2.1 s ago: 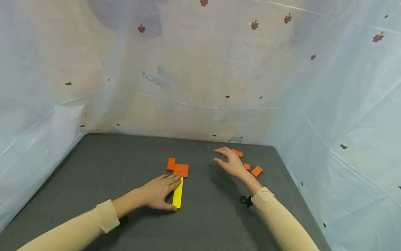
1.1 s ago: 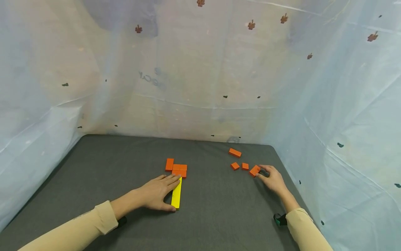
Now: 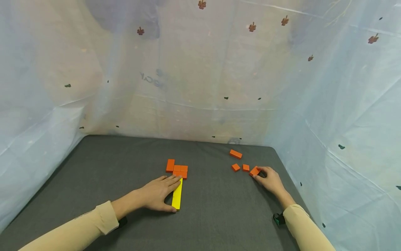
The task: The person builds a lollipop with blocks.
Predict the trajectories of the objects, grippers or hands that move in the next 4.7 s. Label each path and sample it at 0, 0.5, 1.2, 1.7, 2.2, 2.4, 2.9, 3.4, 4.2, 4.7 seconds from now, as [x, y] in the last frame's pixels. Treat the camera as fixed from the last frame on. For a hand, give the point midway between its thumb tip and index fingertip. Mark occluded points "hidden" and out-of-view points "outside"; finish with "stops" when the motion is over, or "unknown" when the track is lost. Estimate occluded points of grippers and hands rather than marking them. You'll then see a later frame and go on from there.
orange rectangular block: [255, 172] [247, 163] [219, 158] [202, 161] [192, 164] stops
right hand: [254, 172] [245, 164] [216, 160] [200, 162] [190, 166] [189, 167] [188, 168] [188, 168] [208, 161] [231, 163]

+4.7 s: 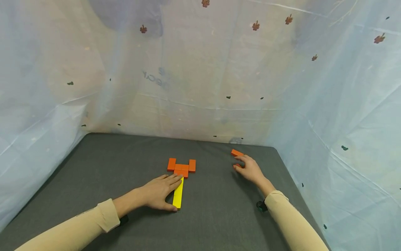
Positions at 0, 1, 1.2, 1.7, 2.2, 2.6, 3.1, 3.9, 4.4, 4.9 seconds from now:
small orange square block: [237, 166] [237, 167] [236, 166] [224, 162] [205, 157] [192, 156] [181, 159] [179, 161] stops
right hand: [232, 163] [234, 168] [233, 167] [221, 163] [202, 158] [189, 158] [179, 159] stops

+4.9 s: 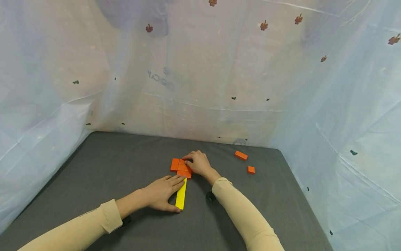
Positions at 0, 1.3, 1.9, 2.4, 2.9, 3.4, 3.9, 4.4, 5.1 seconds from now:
small orange square block: [251, 169] [251, 169] [251, 170] [251, 169] [251, 169] [247, 167] [232, 159] [213, 156] [193, 160]
right hand: [180, 161] [226, 159] [248, 166] [249, 169] [249, 170] [245, 167] [230, 160] [210, 157] [190, 160]

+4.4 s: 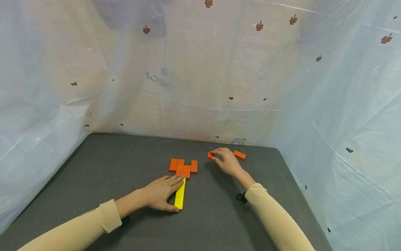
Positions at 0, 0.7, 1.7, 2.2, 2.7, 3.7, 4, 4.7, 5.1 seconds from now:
small orange square block: [211, 155] [192, 160] [188, 162] stops
right hand: [208, 156] [189, 159] [184, 162] [186, 160] [208, 153] [240, 156] stops

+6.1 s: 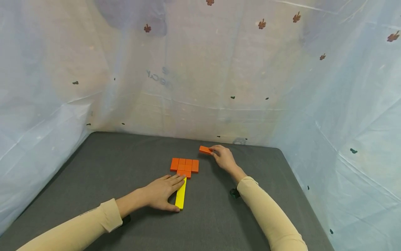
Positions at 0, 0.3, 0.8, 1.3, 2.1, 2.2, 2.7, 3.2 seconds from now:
orange rectangular block: [206, 151] [195, 151] [187, 155] stops
right hand: [207, 152] [196, 153] [188, 156] [187, 157] [186, 155] stops

